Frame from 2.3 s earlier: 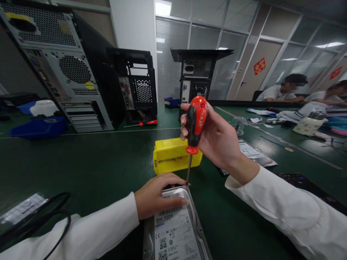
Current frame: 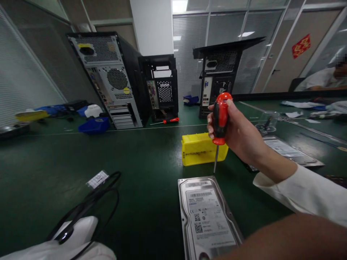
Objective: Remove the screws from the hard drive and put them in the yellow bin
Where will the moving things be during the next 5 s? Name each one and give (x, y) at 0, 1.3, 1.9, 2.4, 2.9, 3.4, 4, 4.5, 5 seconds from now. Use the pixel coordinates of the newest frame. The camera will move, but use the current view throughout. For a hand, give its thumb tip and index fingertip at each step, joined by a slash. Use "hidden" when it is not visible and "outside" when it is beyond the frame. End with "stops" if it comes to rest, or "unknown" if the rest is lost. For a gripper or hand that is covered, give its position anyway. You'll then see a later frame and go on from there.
large red and black screwdriver: (220, 130) (219, 130) (220, 130) (227, 128) (230, 129) (227, 128) (226, 127) (228, 128) (230, 128)
right hand: (228, 100)/(210, 109) (227, 102)/(207, 110) (227, 102)/(209, 110) (229, 101)/(225, 112) (246, 93)/(227, 114) (243, 93)/(223, 110) (241, 94)/(221, 101) (241, 94)/(225, 102) (234, 99)/(229, 107)

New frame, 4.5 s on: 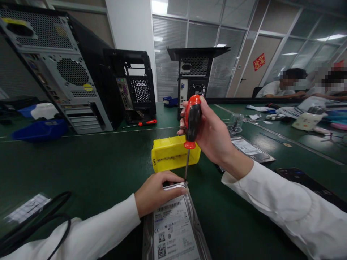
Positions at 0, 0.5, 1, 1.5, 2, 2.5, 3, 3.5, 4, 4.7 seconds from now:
large red and black screwdriver: (191, 134) (192, 134) (193, 135) (190, 134) (198, 132) (199, 132) (200, 135) (197, 134) stops
right hand: (201, 98)/(186, 106) (194, 103)/(191, 111) (192, 104)/(194, 111) (201, 102)/(182, 107) (200, 104)/(192, 108) (209, 96)/(186, 103) (215, 91)/(187, 104) (204, 94)/(190, 106) (201, 96)/(190, 108) (203, 93)/(192, 108)

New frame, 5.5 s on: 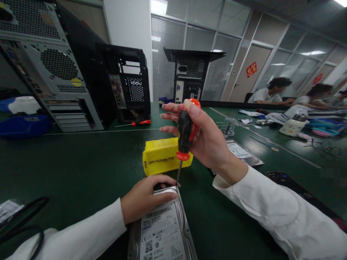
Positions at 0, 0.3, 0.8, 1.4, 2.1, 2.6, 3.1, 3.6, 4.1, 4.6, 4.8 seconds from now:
right hand: (188, 104)/(175, 106) (183, 105)/(177, 108) (201, 96)/(171, 103) (191, 99)/(182, 114) (203, 93)/(180, 109) (189, 101)/(187, 112) (199, 95)/(177, 107) (187, 103)/(186, 115) (210, 89)/(178, 109) (190, 99)/(182, 110) (204, 92)/(176, 102)

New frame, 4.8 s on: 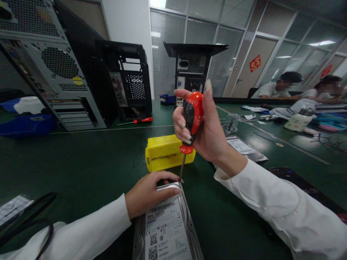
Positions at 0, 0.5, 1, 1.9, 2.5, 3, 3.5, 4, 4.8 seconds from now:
right hand: (206, 84)/(178, 95) (200, 86)/(177, 105) (190, 92)/(177, 104) (184, 99)/(184, 110) (202, 86)/(175, 105) (200, 88)/(182, 100) (195, 91)/(179, 105) (189, 99)/(188, 115) (200, 89)/(177, 113)

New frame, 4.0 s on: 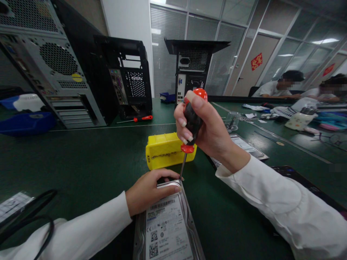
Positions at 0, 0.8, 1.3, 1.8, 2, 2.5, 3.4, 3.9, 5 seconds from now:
right hand: (191, 94)/(190, 111) (202, 84)/(179, 109) (195, 92)/(188, 106) (203, 82)/(177, 103) (202, 83)/(182, 105) (213, 80)/(177, 95) (196, 87)/(166, 100) (184, 98)/(179, 105) (181, 101)/(181, 103)

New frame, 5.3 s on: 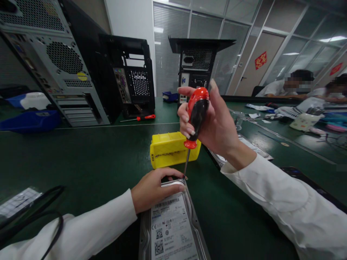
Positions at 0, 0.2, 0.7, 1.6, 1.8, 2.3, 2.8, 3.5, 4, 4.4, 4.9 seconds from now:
large red and black screwdriver: (194, 130) (192, 131) (194, 131) (196, 130) (195, 127) (242, 144) (216, 172) (215, 171) (214, 169) (213, 167) (212, 165)
left hand: (185, 188)/(186, 178) (185, 188)/(186, 179) (185, 188)/(186, 178) (186, 187)/(186, 179) (185, 188)/(186, 179) (185, 186)/(187, 179) (185, 187)/(187, 179) (160, 154)/(163, 151) (152, 152)/(154, 139) (154, 154)/(154, 137) (152, 152)/(155, 139)
right hand: (204, 85)/(182, 96) (203, 87)/(183, 102) (207, 84)/(183, 98) (196, 92)/(190, 106) (199, 80)/(191, 96) (218, 112)/(217, 120) (207, 178)/(205, 167) (209, 172)/(206, 158) (194, 159)/(190, 156) (184, 166)/(181, 165) (170, 157)/(171, 156)

